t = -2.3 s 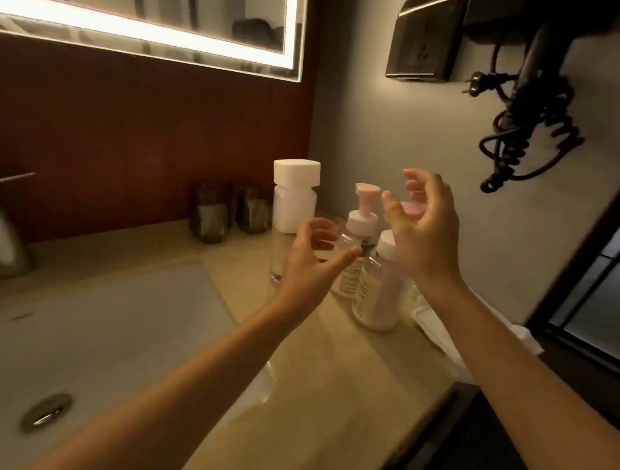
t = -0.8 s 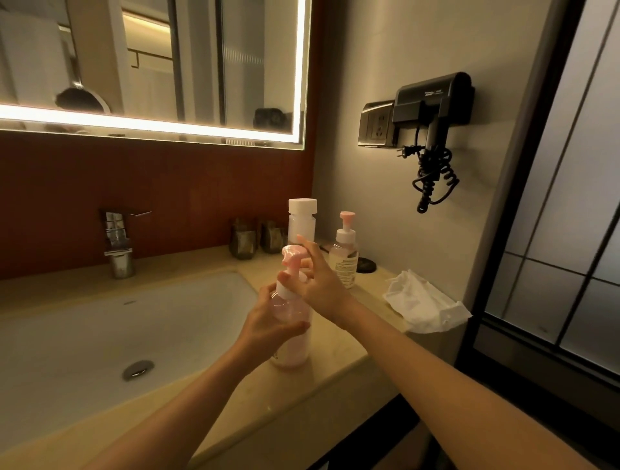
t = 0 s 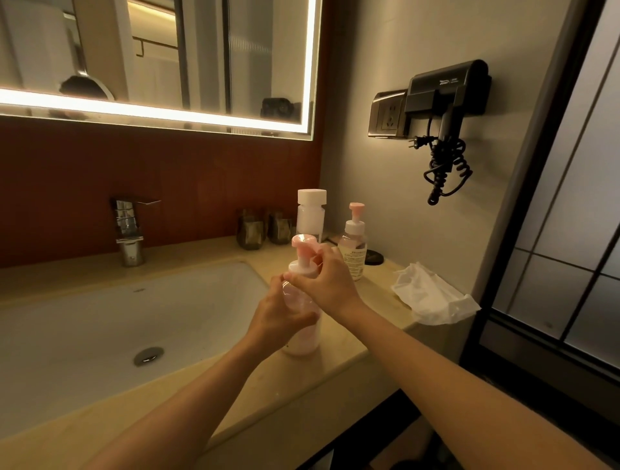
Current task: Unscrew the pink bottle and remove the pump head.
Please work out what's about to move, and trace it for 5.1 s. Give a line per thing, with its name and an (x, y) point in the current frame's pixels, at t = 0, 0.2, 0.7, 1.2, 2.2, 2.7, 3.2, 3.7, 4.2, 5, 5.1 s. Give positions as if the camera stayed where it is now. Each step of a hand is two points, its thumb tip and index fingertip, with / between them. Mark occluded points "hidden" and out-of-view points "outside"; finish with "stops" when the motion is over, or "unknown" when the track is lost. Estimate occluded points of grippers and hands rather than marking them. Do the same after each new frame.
left hand: (324, 310)/(297, 272) (323, 309)/(294, 270) (322, 311)/(294, 272) (322, 315)/(288, 276) (323, 316)/(282, 279) stops

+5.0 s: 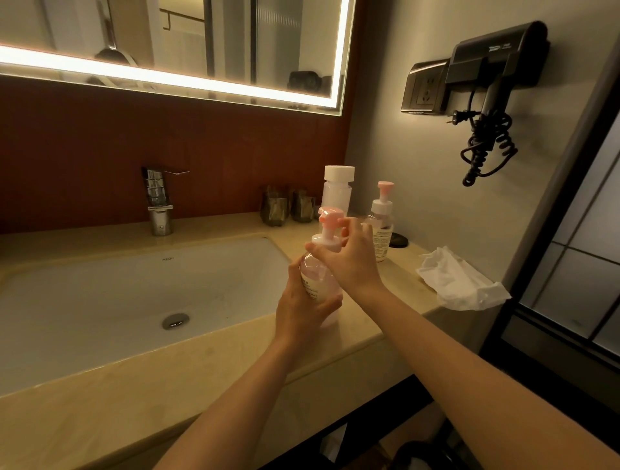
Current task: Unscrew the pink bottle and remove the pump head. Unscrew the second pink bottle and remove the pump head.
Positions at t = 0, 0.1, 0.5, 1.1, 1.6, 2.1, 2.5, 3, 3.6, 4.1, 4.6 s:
pink soap bottle: (321, 287) (321, 287) (321, 286) (320, 287) (324, 281) (330, 254) (331, 241) (323, 237) stops
pink pump head with tube: (328, 231) (327, 231) (327, 230) (327, 231) (420, 169) (371, 257) (353, 263) (357, 264) (357, 264) hidden hidden
pink soap bottle: (380, 237) (380, 237) (380, 237) (380, 237) (380, 237) (380, 237) (380, 237) (380, 237) (390, 264) (334, 285) (330, 289)
pink pump head with tube: (384, 199) (384, 199) (384, 199) (384, 199) (384, 199) (384, 199) (384, 199) (384, 199) (401, 217) (344, 231) (341, 233)
left hand: (346, 294)/(308, 253) (345, 295)/(309, 253) (346, 293)/(310, 254) (346, 294)/(309, 253) (344, 296)/(312, 252) (344, 269)/(314, 230) (345, 249)/(306, 213) (339, 234)/(302, 211) (340, 248)/(307, 229) (351, 297)/(316, 253) (348, 303)/(318, 260)
right hand: (307, 237)/(337, 216) (311, 239)/(333, 220) (307, 236)/(338, 213) (307, 247)/(331, 225) (414, 159)/(411, 160) (357, 252)/(356, 262) (358, 246)/(357, 252) (368, 199)/(390, 193) (387, 220)/(393, 219) (326, 241)/(336, 229) (323, 247)/(333, 226)

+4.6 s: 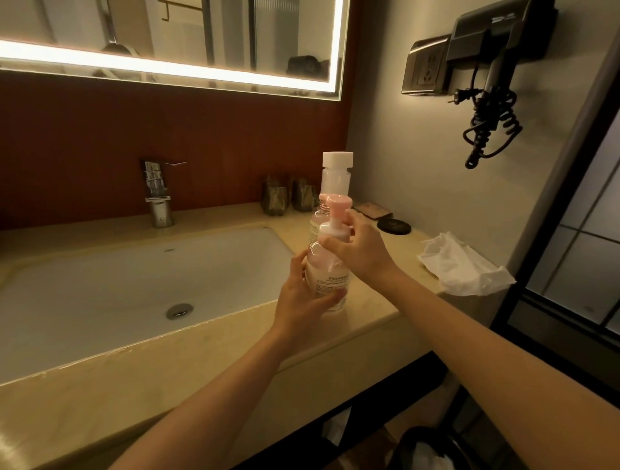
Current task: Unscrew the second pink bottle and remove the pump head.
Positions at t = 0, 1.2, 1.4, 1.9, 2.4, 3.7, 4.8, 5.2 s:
right hand: (318, 233)/(329, 212) (308, 227)/(331, 202) (321, 227)/(331, 205) (318, 226)/(330, 208) (309, 224)/(342, 204) (319, 232)/(329, 214) (316, 236)/(326, 215) (318, 232)/(337, 207)

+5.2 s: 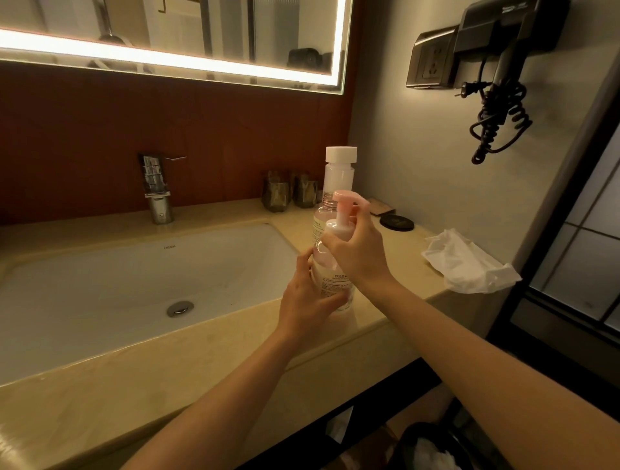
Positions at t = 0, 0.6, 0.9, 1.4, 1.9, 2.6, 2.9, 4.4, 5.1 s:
pink soap bottle: (332, 275) (332, 275) (332, 275) (332, 275) (332, 275) (331, 276) (332, 276) (350, 246) (356, 246)
pink pump head with tube: (342, 216) (341, 216) (341, 216) (340, 216) (341, 217) (342, 217) (341, 220) (392, 257) (397, 252)
left hand: (350, 291)/(322, 246) (349, 292)/(321, 246) (349, 292)/(321, 247) (350, 292)/(320, 246) (352, 290)/(320, 246) (351, 292)/(321, 246) (351, 291)/(321, 245) (360, 268)/(332, 224) (362, 267)/(324, 225)
right hand: (323, 229)/(343, 203) (323, 233)/(344, 204) (322, 234)/(345, 205) (324, 232)/(345, 201) (325, 231)/(347, 197) (323, 229)/(357, 196) (321, 236)/(352, 200) (384, 264)/(392, 263) (415, 249)/(419, 246)

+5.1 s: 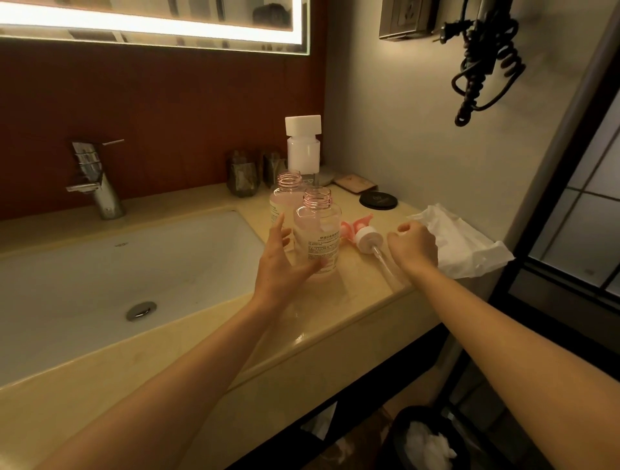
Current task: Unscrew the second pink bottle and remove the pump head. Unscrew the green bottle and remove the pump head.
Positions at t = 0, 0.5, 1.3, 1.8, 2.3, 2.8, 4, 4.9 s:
left hand: (326, 258)/(282, 211) (300, 269)/(262, 234) outside unknown
right hand: (392, 231)/(398, 228) (357, 225)/(364, 225) outside outside unknown

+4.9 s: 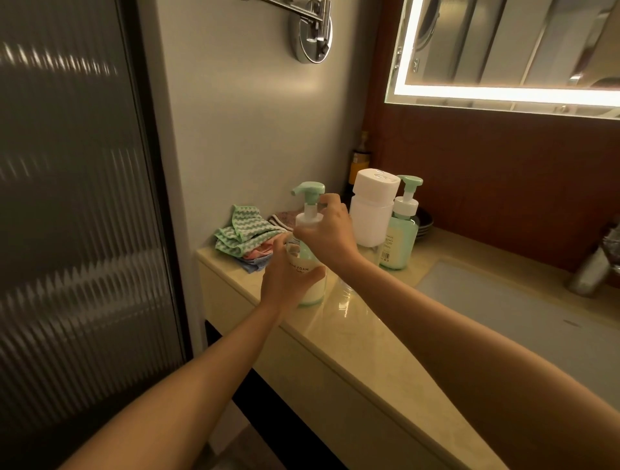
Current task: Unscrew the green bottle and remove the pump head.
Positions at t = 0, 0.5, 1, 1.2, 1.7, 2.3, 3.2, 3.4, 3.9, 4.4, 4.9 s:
left hand: (325, 267)/(294, 232) (327, 266)/(294, 231) (329, 266)/(295, 231) (331, 265)/(294, 232) (332, 266)/(296, 233) (327, 268)/(296, 233) (329, 277)/(295, 235) (331, 279)/(294, 236) (330, 285)/(289, 234) stops
right hand: (294, 225)/(316, 196) (295, 220)/(310, 199) (295, 218)/(311, 200) (290, 218)/(319, 201) (295, 220)/(319, 207) (298, 219)/(310, 204) (302, 216)/(315, 203) (301, 215)/(321, 201) (299, 216)/(320, 202) stops

